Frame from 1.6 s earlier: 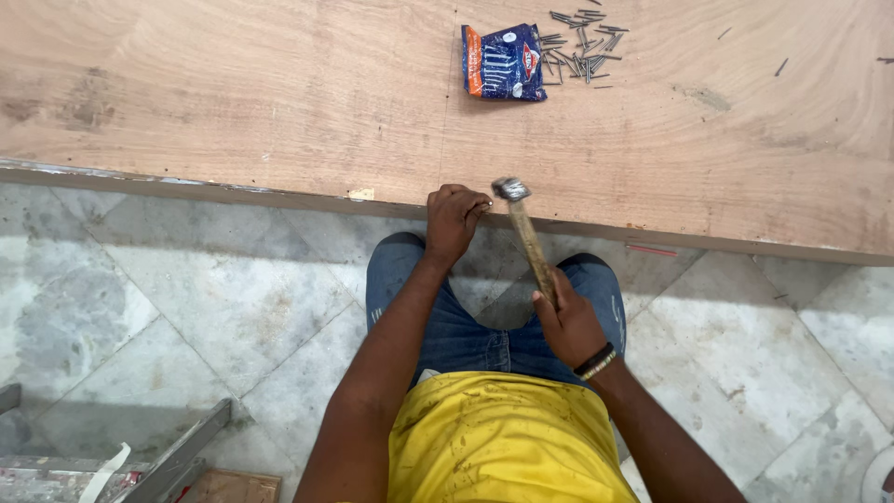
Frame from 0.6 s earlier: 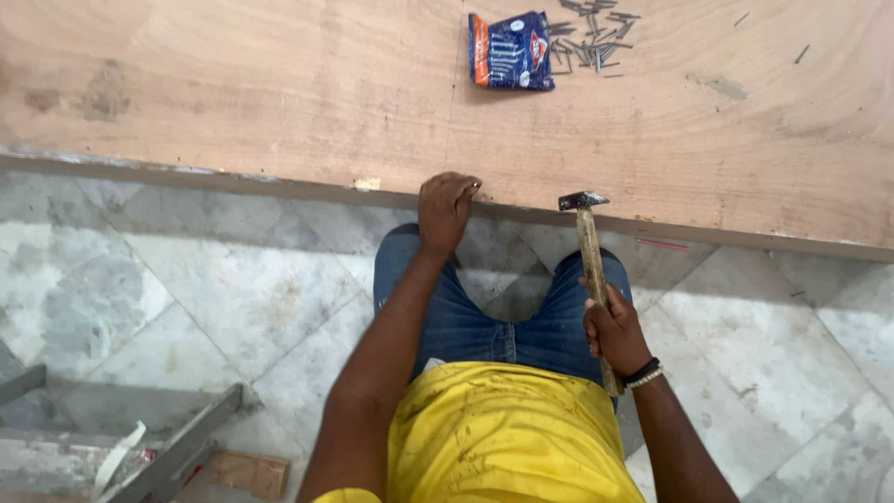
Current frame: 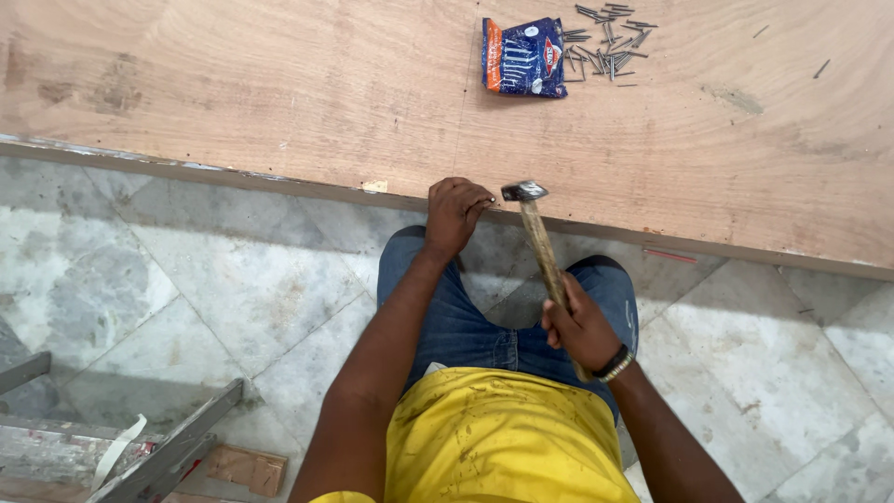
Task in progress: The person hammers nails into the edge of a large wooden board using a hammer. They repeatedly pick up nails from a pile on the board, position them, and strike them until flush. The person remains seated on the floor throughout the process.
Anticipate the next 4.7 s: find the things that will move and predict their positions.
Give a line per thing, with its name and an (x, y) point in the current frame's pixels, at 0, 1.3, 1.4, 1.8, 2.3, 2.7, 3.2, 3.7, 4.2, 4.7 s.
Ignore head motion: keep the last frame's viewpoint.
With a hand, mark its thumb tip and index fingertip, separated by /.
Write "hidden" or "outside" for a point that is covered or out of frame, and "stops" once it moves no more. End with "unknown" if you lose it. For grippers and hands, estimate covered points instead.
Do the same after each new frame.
wooden-handled cross-peen hammer: (542, 251) (526, 239) (543, 225) (597, 219) (663, 121) (615, 140) (677, 154) (672, 134) (664, 118) (671, 136)
small steel nail: (492, 201) (482, 196) (483, 200) (483, 202) (468, 187) stops
left hand: (489, 201)/(490, 199) (483, 198)/(485, 195) (482, 198)/(485, 195) (485, 208)/(483, 189) (470, 213)/(456, 137) (470, 222)/(461, 148) (456, 208)/(446, 134) (460, 200)/(453, 124) (458, 187)/(452, 116) (461, 196)/(456, 129)
right hand: (547, 303)/(545, 273) (533, 288)/(539, 258) (544, 289)/(553, 255) (578, 274)/(572, 255) (681, 169)/(643, 174) (604, 182)/(585, 183) (642, 165)/(636, 172) (623, 163)/(624, 166) (623, 148)/(622, 150) (628, 164)/(631, 164)

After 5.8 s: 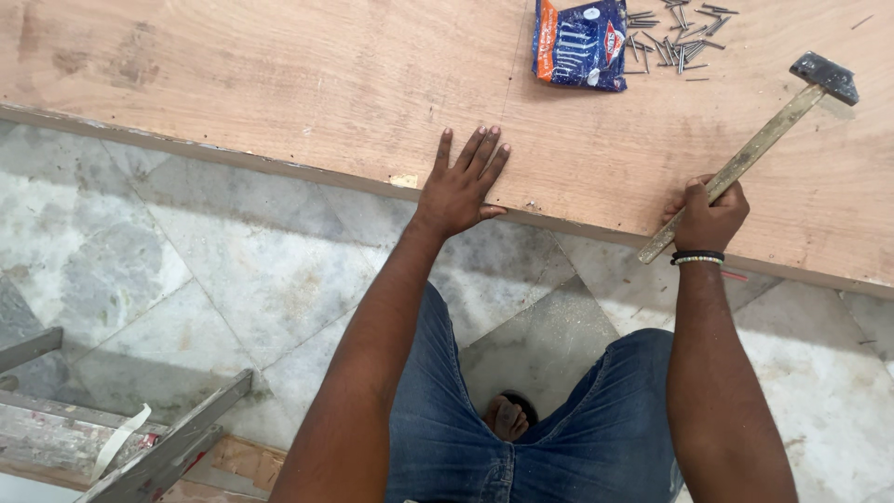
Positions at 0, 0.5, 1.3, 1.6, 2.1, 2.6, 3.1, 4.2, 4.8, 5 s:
wooden-handled cross-peen hammer: (757, 147) (753, 150) (580, 279) (641, 265) (541, 279) (577, 264) (651, 235) (574, 300) (748, 186) (749, 185)
left hand: (508, 215)/(506, 147) (510, 220)/(509, 147) (511, 221)/(499, 148) (511, 224)/(500, 152) (506, 223)/(499, 152) (508, 228)/(502, 158) (509, 231)/(501, 162) (504, 260)/(494, 167) (509, 223)/(455, 170) (545, 175)/(543, 153)
right hand: (695, 180)/(697, 183) (692, 183)/(694, 185) (565, 321)/(563, 305) (588, 322)/(596, 302) (534, 319)/(534, 311) (564, 306)/(563, 300) (602, 311)/(599, 301) (565, 331)/(561, 328) (704, 224)/(702, 221) (705, 220)/(703, 213)

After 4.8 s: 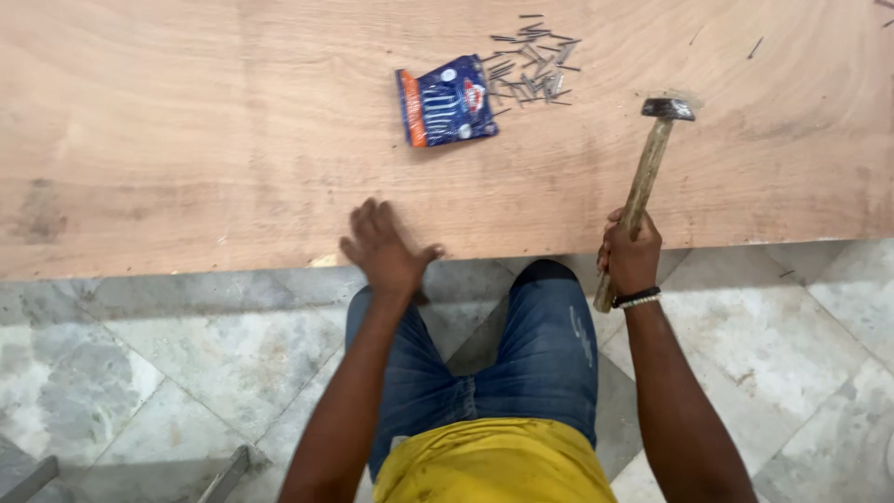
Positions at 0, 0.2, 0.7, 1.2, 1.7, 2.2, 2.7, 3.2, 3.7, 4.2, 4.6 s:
wooden-handled cross-peen hammer: (643, 186) (646, 181) (628, 178) (612, 163) (482, 281) (417, 267) (364, 268) (359, 260) (361, 257) (416, 253) (501, 162)
small steel nail: hidden hidden hidden (352, 237) (297, 262) (303, 233) (299, 234) (298, 234) (298, 234) (302, 230) (308, 236)
left hand: (441, 251)/(380, 209) (463, 203)/(458, 182) (507, 100)/(505, 98) (355, 241)/(350, 226) (304, 263)/(301, 258) (308, 233)/(308, 228) (304, 232)/(303, 228) (303, 233)/(302, 229) (302, 233)/(302, 229) (313, 238)/(296, 217) (352, 267)/(300, 199)
right hand: (613, 225)/(611, 223) (616, 218)/(613, 212) (600, 217)/(600, 208) (598, 196)/(591, 197) (495, 316)/(480, 303) (444, 311)/(422, 292) (385, 312)/(375, 281) (385, 306)/(378, 275) (386, 305)/(372, 278) (429, 287)/(418, 265) (503, 206)/(498, 190)

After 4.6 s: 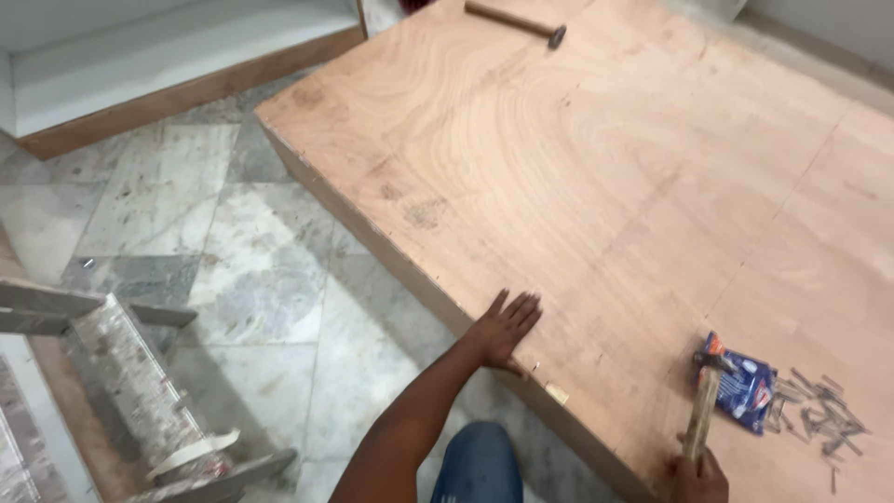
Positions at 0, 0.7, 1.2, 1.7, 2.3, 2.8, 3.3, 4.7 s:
wooden-handled cross-peen hammer: (701, 415) (671, 389) (679, 368) (670, 367) (701, 355) (681, 361) (676, 370) (639, 408)
left hand: (524, 381)/(537, 307) (521, 356)/(538, 286) (533, 341)/(549, 274) (533, 342)/(551, 273) (534, 334)/(548, 266) (527, 336)/(542, 267) (514, 343)/(549, 286) (544, 375)/(561, 309)
right hand: (679, 449)/(677, 432) (655, 425)/(658, 416) (666, 389)/(668, 370) (678, 375)/(678, 363) (679, 367)/(682, 362) (654, 375)/(663, 374) (670, 371)/(678, 366) (657, 438)/(652, 451)

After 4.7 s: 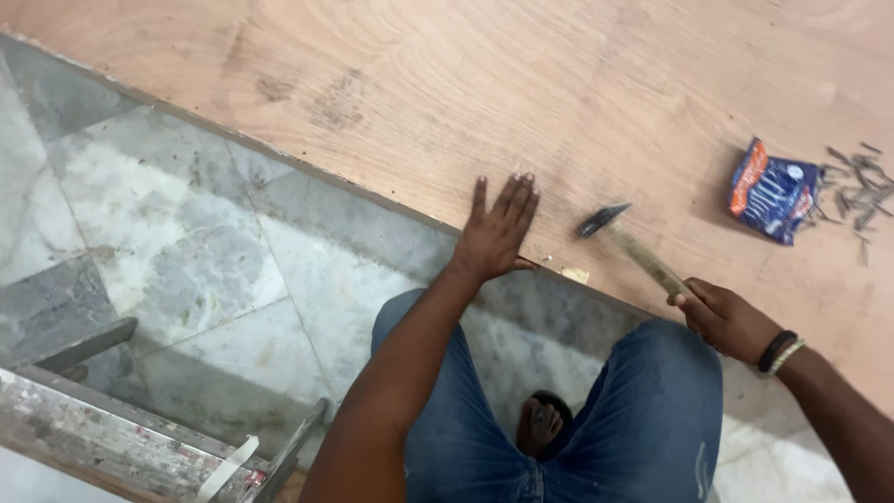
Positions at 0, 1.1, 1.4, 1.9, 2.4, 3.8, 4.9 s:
wooden-handled cross-peen hammer: (652, 265) (637, 267) (699, 289) (699, 261) (614, 322) (625, 304) (612, 315)
left hand: (538, 271)/(532, 189) (554, 242)/(550, 168) (550, 245)/(546, 169) (567, 255)/(556, 185) (556, 257)/(550, 194) (554, 259)/(548, 197) (553, 261)/(544, 200)
right hand: (680, 293)/(677, 305) (642, 332)/(635, 299) (720, 328)/(682, 298) (699, 338)/(656, 312) (615, 377)/(623, 331) (630, 356)/(636, 344) (627, 357)/(627, 339)

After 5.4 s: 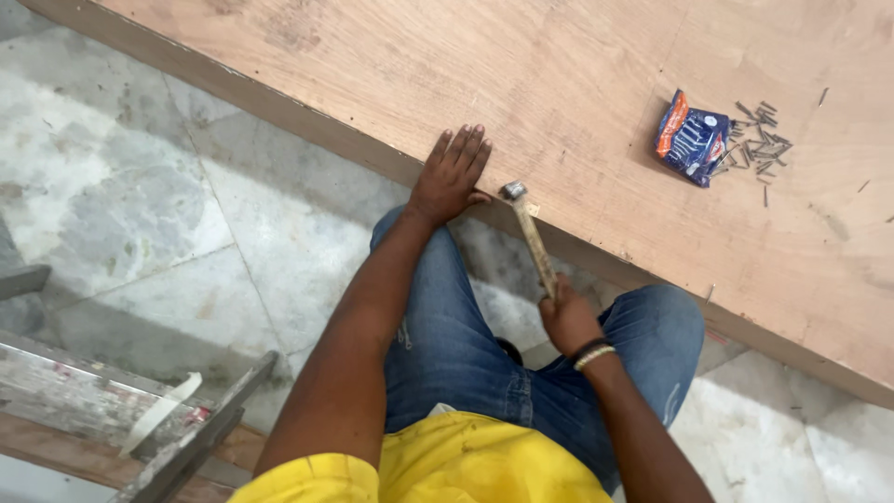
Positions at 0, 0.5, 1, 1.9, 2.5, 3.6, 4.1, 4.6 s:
wooden-handled cross-peen hammer: (538, 251) (550, 242) (579, 216) (557, 248) (683, 198) (699, 182) stops
left hand: (490, 206)/(487, 144) (489, 202)/(489, 138) (491, 206)/(487, 138) (481, 223)/(471, 140) (480, 183)/(467, 122) (514, 172)/(520, 153) (493, 129)/(485, 124) (502, 102)/(488, 110)
right hand: (551, 297)/(555, 279) (554, 286)/(556, 279) (565, 282)/(570, 273) (537, 284)/(535, 270) (675, 243)/(693, 230) (517, 157)/(511, 191) (690, 368)/(675, 360) (658, 331)/(657, 332)

